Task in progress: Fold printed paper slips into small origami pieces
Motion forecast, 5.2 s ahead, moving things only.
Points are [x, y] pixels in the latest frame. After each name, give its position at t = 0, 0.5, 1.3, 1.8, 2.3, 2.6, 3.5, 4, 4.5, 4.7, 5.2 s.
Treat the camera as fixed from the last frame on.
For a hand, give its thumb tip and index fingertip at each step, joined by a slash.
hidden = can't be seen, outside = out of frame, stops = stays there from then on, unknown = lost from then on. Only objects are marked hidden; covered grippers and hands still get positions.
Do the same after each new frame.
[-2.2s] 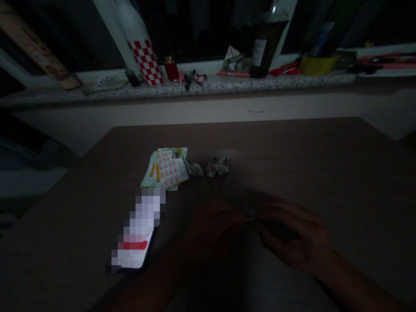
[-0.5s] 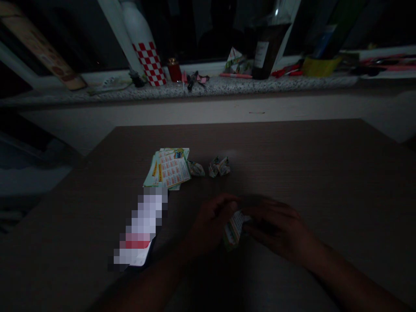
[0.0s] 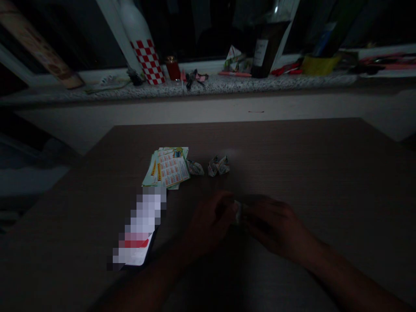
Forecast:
folded printed paper slip: [237, 213] [241, 211] [242, 214] [247, 215] [246, 217] [248, 216] [248, 214] [246, 215] [247, 216] [245, 213] [245, 213]
left hand: [235, 205]/[237, 198] [233, 213]/[240, 201] [233, 218]/[242, 200] [242, 235]/[245, 232] [237, 234]/[241, 233] [238, 229]/[241, 227] [238, 217]/[237, 217] stops
right hand: [247, 223]/[246, 223] [247, 226]/[241, 214] [255, 212]/[245, 205] [255, 212]/[249, 203] [255, 222]/[247, 216] [257, 227]/[247, 216] [257, 214]/[250, 201] [255, 211]/[246, 197] [254, 217]/[247, 209] [250, 224]/[245, 218] [249, 226]/[248, 226]

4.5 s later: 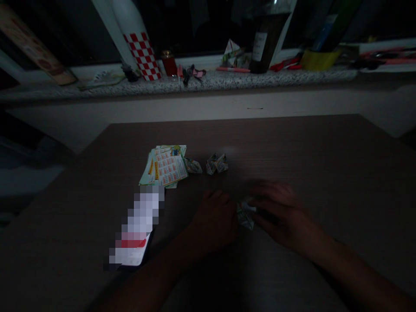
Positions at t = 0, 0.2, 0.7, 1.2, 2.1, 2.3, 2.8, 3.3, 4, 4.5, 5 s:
right hand: [253, 215]/[245, 207] [249, 223]/[243, 216] [247, 224]/[247, 224] [250, 225]/[248, 225] [255, 225]/[242, 207] [257, 224]/[245, 204] [255, 223]/[248, 198] [256, 224]/[241, 201] [256, 223]/[241, 205] [254, 225]/[240, 214] [248, 219]/[240, 213]

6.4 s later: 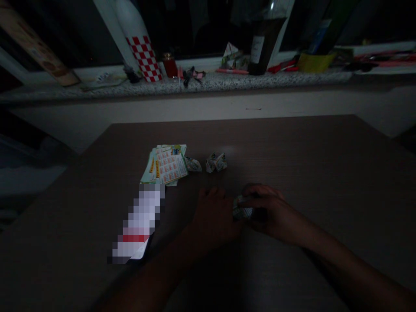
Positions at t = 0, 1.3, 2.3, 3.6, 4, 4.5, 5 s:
left hand: [244, 219]/[232, 208] [239, 214]/[241, 213] [241, 218]/[239, 223] [241, 218]/[243, 216] [230, 201]/[230, 204] [234, 210]/[235, 192] [238, 229]/[242, 207]
right hand: [250, 222]/[238, 208] [249, 216]/[243, 214] [248, 223]/[246, 227] [252, 214]/[252, 215] [256, 207]/[257, 213] [251, 205]/[248, 208] [245, 224]/[235, 214]

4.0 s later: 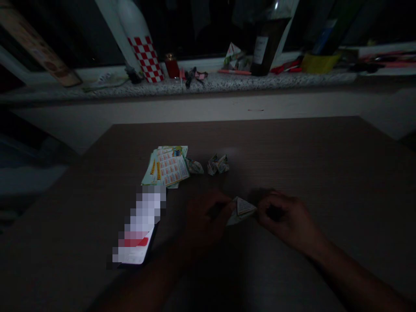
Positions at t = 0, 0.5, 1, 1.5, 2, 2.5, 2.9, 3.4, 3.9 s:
folded printed paper slip: [241, 211] [244, 214] [241, 220] [240, 219] [238, 216] stops
left hand: [233, 205]/[233, 208] [237, 214]/[237, 196] [241, 233]/[245, 211] [234, 233]/[239, 218] [232, 226]/[238, 220] [224, 223]/[222, 226] [226, 226]/[226, 226] [228, 217]/[226, 216] [228, 215]/[227, 213]
right hand: [260, 212]/[261, 217] [254, 209]/[251, 212] [247, 228]/[238, 218] [247, 232]/[238, 219] [248, 228]/[239, 222] [246, 223]/[239, 220] [247, 225]/[239, 221] [243, 218]/[239, 216] [242, 218]/[238, 216]

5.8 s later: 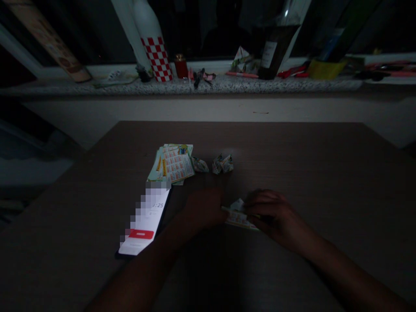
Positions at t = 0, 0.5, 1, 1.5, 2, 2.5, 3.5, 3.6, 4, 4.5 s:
folded printed paper slip: [239, 216] [239, 217] [241, 216] [240, 205] [249, 204] [248, 203] [241, 204] [241, 204] [242, 206] [243, 210]
left hand: [224, 214]/[220, 208] [217, 211]/[218, 207] [233, 219]/[232, 212] [245, 214]/[241, 196] [245, 210]/[243, 202] [243, 209]/[242, 198] [243, 205]/[243, 207] [243, 205]/[244, 207] [245, 208]/[246, 210] [249, 214]/[251, 214]
right hand: [249, 218]/[242, 214] [259, 219]/[245, 204] [249, 214]/[241, 202] [253, 211]/[250, 202] [249, 211]/[251, 191] [257, 208]/[258, 188] [260, 205]/[256, 199] [259, 205]/[255, 199] [259, 207]/[254, 210] [259, 208]/[260, 220]

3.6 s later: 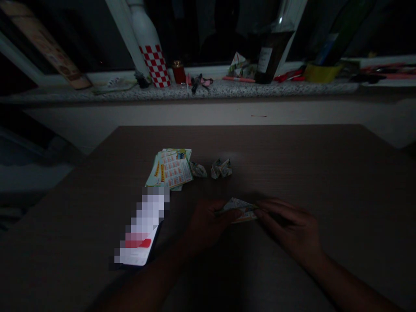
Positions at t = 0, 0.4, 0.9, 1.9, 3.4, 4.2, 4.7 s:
folded printed paper slip: [239, 210] [241, 212] [242, 216] [241, 214] [257, 214] [255, 216] [261, 226]
left hand: [241, 211]/[243, 212] [244, 215]/[245, 215] [248, 220]/[250, 221] [245, 218]/[244, 215] [239, 212]/[237, 224] [240, 214]/[232, 230] [243, 211]/[236, 228]
right hand: [258, 211]/[254, 205] [258, 213]/[253, 216] [258, 214]/[259, 227] [253, 217]/[255, 225] [253, 218]/[254, 228] [254, 220]/[248, 224] [273, 215]/[250, 196]

